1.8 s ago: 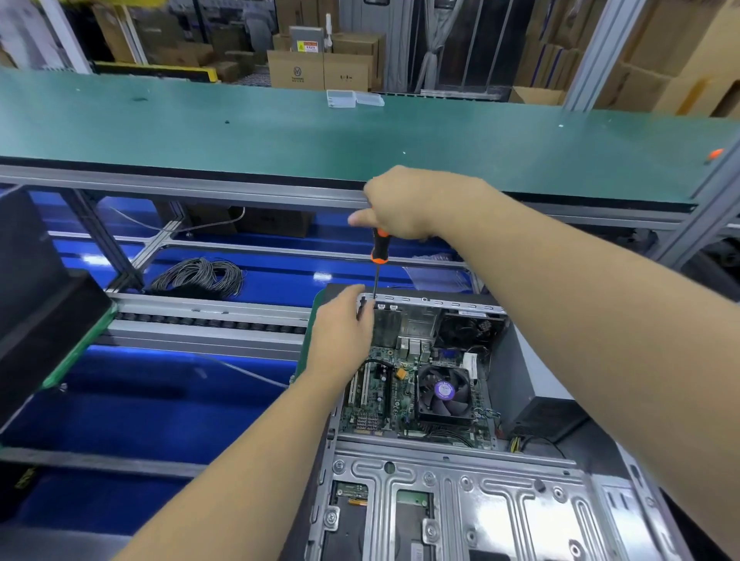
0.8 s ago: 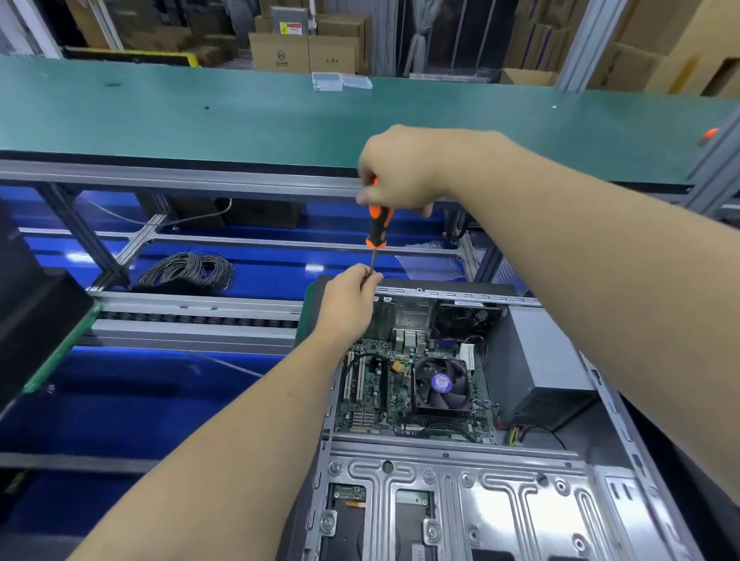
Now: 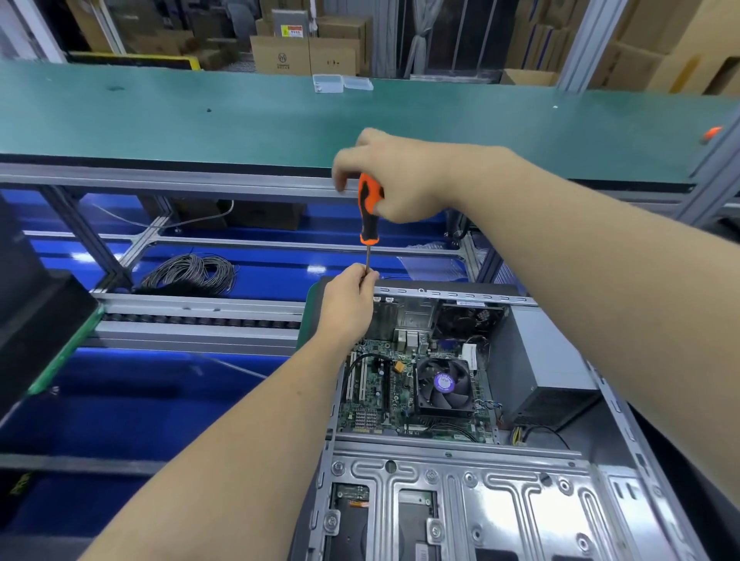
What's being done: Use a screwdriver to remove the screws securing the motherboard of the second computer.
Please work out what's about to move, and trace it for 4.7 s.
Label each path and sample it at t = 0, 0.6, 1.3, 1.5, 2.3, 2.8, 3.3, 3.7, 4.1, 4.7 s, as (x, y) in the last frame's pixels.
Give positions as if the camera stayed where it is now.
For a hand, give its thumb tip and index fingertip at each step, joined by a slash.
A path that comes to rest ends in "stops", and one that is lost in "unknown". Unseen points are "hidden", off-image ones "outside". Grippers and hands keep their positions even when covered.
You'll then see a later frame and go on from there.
long screwdriver with orange and black handle: (369, 238) (372, 240) (387, 243) (412, 225) (584, 174) outside outside outside outside (575, 403)
left hand: (372, 272)/(373, 289) (373, 273)/(374, 290) (376, 282)/(379, 280) (380, 286)/(379, 308) (418, 331)/(449, 356) (492, 333)/(521, 357) (595, 315)/(598, 342) (633, 376)/(658, 382) (690, 382)/(661, 390) (594, 359)/(600, 342)
right hand: (367, 215)/(351, 193) (353, 212)/(372, 188) (382, 222)/(380, 191) (412, 198)/(415, 161) (658, 115)/(712, 56) outside outside outside outside (608, 423)/(599, 374)

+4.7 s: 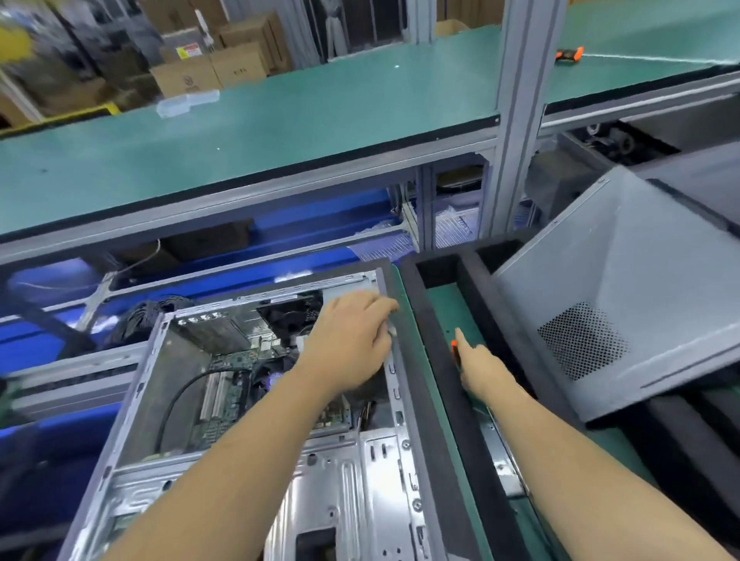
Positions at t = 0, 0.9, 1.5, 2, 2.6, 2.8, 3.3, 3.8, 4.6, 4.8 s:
long screwdriver with orange and black handle: (458, 356) hidden hidden hidden hidden (483, 461) hidden hidden hidden hidden
open desktop computer case: (272, 445) (274, 443) (240, 455) (238, 449) (275, 427) (270, 424) (232, 399) (238, 414) (147, 513) (147, 513)
left hand: (380, 324)/(393, 304) (188, 396)/(160, 364) (257, 324)/(262, 282) (261, 450)/(229, 389) (244, 428)/(255, 357) (233, 396)/(280, 342) (232, 347)/(236, 299) (189, 395)/(192, 367) outside outside
right hand: (472, 370)/(461, 324) (337, 286)/(351, 282) (432, 423)/(432, 428) (287, 283)/(287, 255) (352, 280)/(366, 269) (395, 292)/(415, 288) (344, 347)/(374, 333) (380, 376)/(401, 366) outside outside

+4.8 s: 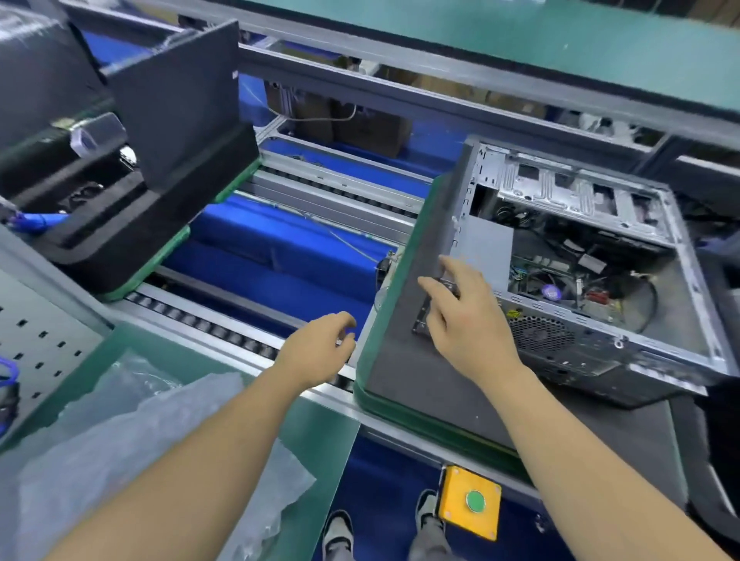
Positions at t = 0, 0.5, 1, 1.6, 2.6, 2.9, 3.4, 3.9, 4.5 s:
long screwdriver with orange and black handle: hidden hidden hidden hidden (667, 424) (697, 335) outside (701, 124) (690, 130)
open desktop computer case: (572, 272) (572, 268) (590, 266) (583, 271) (571, 270) stops
left hand: (351, 332)/(355, 330) (474, 233)/(447, 222) (483, 235)/(458, 214) (467, 255)/(458, 237) (517, 240)/(497, 221) (518, 241)/(498, 219) (528, 250)/(503, 215) (530, 256)/(509, 220) (529, 255)/(510, 223)
right hand: (443, 309)/(431, 286) (692, 298)/(712, 296) (704, 295)/(717, 304) (695, 296)/(701, 309) (656, 377)/(657, 380) (706, 332)/(696, 343) outside (707, 111)/(735, 95) (694, 115)/(722, 101)

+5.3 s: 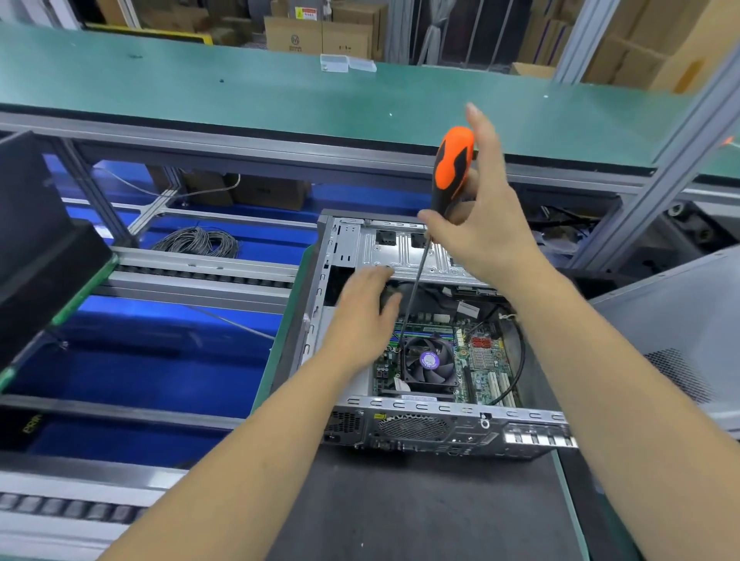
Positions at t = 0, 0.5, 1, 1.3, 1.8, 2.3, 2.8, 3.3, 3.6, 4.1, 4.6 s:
long screwdriver with orange and black handle: (435, 220) (420, 220) (426, 219) (423, 218) (418, 217) (425, 212) (417, 215) (442, 231) (441, 211) (441, 217) (441, 219)
left hand: (397, 294)/(391, 271) (415, 273)/(429, 285) (419, 277)/(427, 293) (416, 279)/(424, 296) (412, 282)/(417, 297) (415, 282)/(420, 296) (413, 286)/(417, 301) (408, 299)/(419, 311) (416, 283)/(426, 295) (414, 287)/(425, 298) (413, 291)/(423, 302)
right hand: (422, 216)/(446, 135) (412, 166)/(436, 158) (404, 179)/(444, 165) (408, 168)/(447, 168) (398, 177)/(437, 161) (403, 188)/(432, 159) (427, 170)/(415, 151) (419, 183)/(465, 183) (425, 164)/(455, 165) (425, 168)/(454, 169) (429, 184)/(446, 178)

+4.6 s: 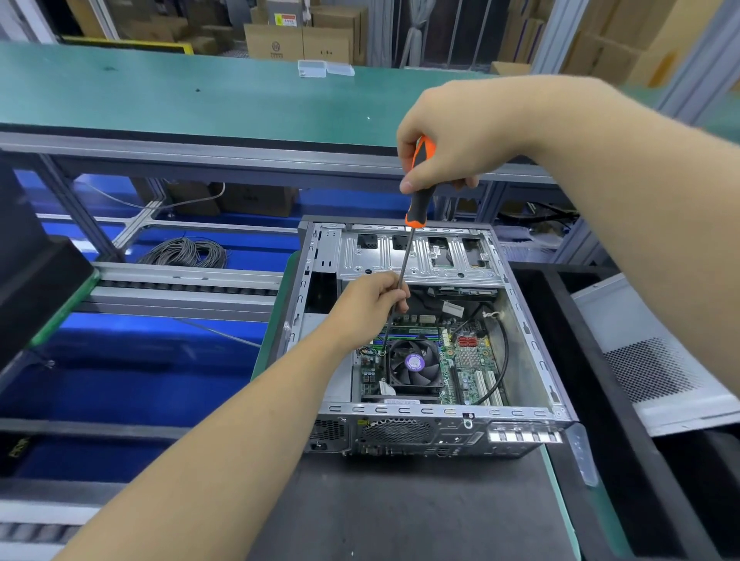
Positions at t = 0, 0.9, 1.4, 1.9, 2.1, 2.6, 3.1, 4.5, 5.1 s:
long screwdriver with orange and black handle: (415, 221) (399, 230) (410, 226) (409, 225) (405, 226) (405, 227) (405, 226) (415, 227) (408, 230)
left hand: (394, 294)/(404, 305) (391, 298)/(397, 310) (406, 277)/(417, 284) (404, 260)/(418, 264) (403, 263)/(410, 270) (409, 270)/(415, 269) (400, 279)/(409, 281) (394, 295)/(405, 298) (402, 304)/(404, 308)
right hand: (399, 187)/(415, 181) (399, 185)/(398, 171) (390, 183)/(429, 170) (418, 195)/(401, 181) (399, 181)/(426, 167) (421, 188)/(400, 181) (394, 206)/(396, 176) (397, 186)/(435, 177) (389, 198)/(403, 175)

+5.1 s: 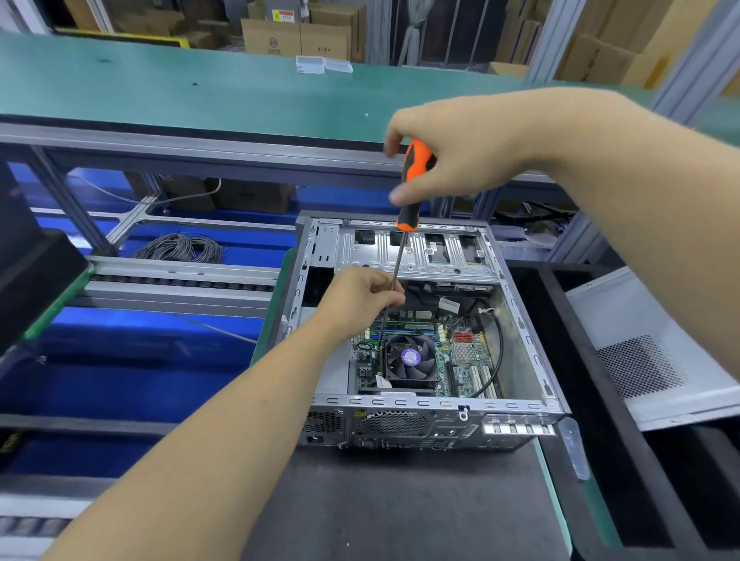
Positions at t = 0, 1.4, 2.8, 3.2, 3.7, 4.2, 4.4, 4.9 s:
long screwdriver with orange and black handle: (406, 224) (393, 220) (469, 192) (514, 226) (507, 230) (503, 226) (497, 222) (495, 229)
left hand: (399, 299)/(401, 302) (399, 272)/(395, 273) (459, 241)/(446, 241) (496, 269)/(500, 267) (492, 271)/(492, 273) (487, 268)/(488, 267) (483, 265)/(486, 262) (474, 272)/(490, 279)
right hand: (388, 191)/(402, 170) (410, 176)/(382, 156) (451, 130)/(474, 59) (513, 177)/(528, 149) (506, 183)/(521, 159) (504, 162)/(517, 158) (498, 157)/(511, 153) (494, 181)/(509, 180)

